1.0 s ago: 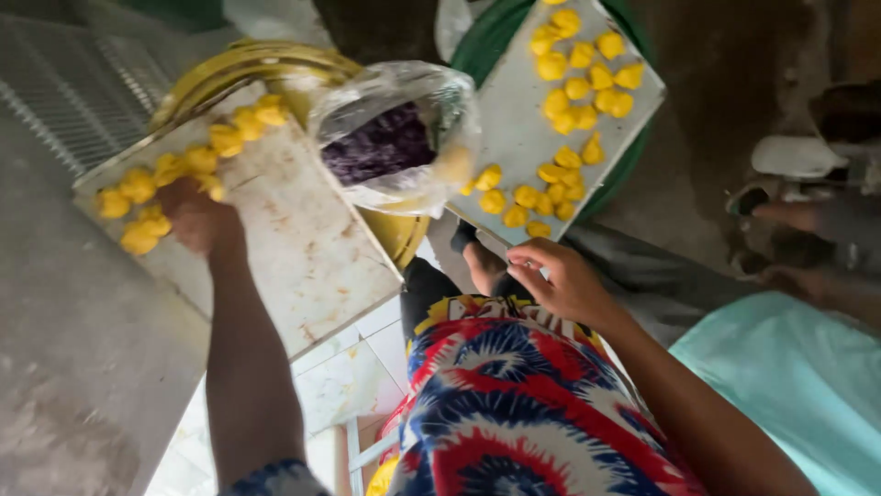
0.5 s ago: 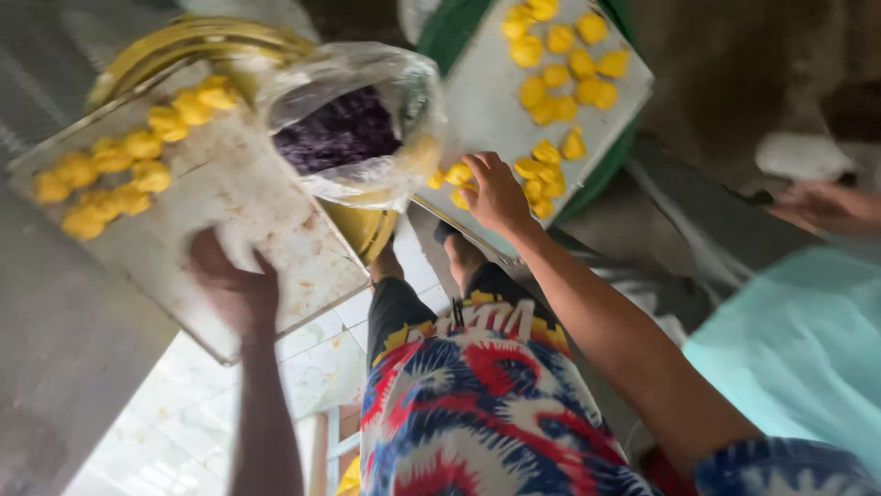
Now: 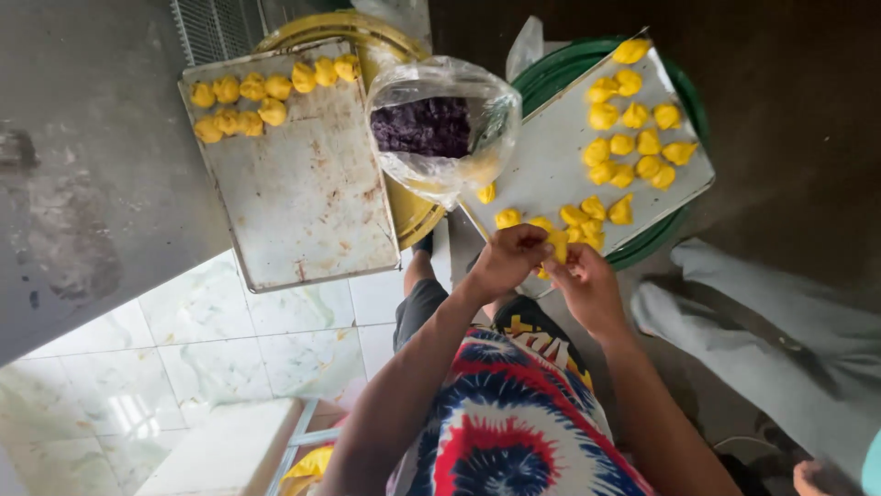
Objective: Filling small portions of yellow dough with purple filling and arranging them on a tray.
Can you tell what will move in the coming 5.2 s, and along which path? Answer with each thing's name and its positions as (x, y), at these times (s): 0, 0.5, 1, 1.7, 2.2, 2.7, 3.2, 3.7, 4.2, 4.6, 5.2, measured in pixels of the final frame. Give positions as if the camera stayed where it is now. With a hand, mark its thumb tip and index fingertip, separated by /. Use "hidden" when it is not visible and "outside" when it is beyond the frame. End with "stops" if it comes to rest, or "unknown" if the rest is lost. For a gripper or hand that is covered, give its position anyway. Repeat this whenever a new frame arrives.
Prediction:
yellow dough portion: (556, 245) (552, 243) (385, 269) (380, 270) (616, 216) (659, 282) (503, 224) (422, 197) (554, 181) (656, 174) (697, 180)
pinch of purple filling: hidden hidden hidden (479, 97) (635, 238) (695, 301) (499, 225) (425, 196) (557, 177) hidden hidden
left hand: (546, 245)/(545, 233) (543, 253)/(544, 224) (379, 279)/(382, 256) (375, 269)/(378, 257) (604, 234)/(615, 208) (673, 302)/(676, 275) (498, 235)/(499, 206) (422, 196)/(426, 175) (544, 202)/(551, 152) (667, 182)/(664, 156) (720, 193)/(703, 149)
right hand: (550, 256)/(559, 255) (556, 255)/(558, 242) (474, 131)/(485, 118) (476, 98)/(479, 90) (640, 248)/(643, 228) (713, 313)/(712, 303) (562, 194)/(555, 171) (433, 169)/(426, 158) (570, 190)/(562, 148) (682, 183)/(682, 158) (752, 185)/(739, 168)

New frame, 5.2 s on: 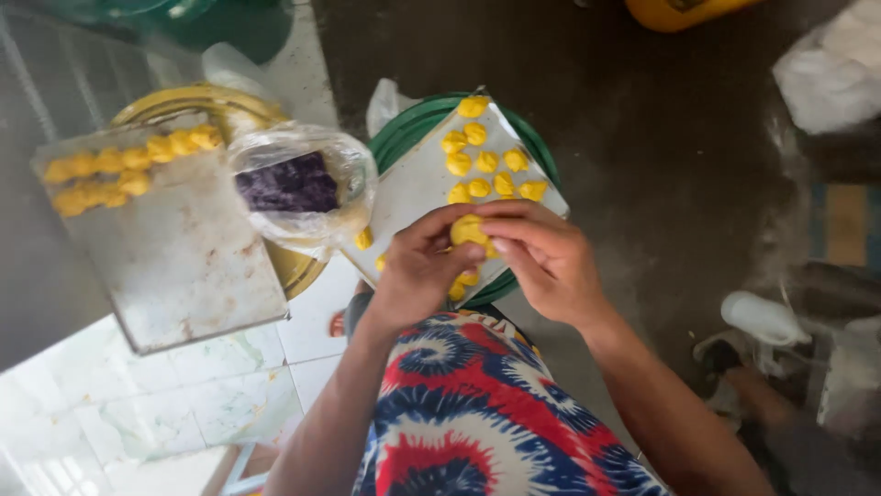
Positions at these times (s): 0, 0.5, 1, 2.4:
yellow dough portion: (471, 233) (435, 251) (358, 230) (138, 166)
left hand: (482, 246)/(472, 204) (443, 262)/(438, 219) (374, 249)/(377, 221) (300, 196)/(303, 184)
right hand: (495, 242)/(483, 227) (455, 252)/(448, 238) (400, 254)/(401, 219) (444, 338)/(448, 324)

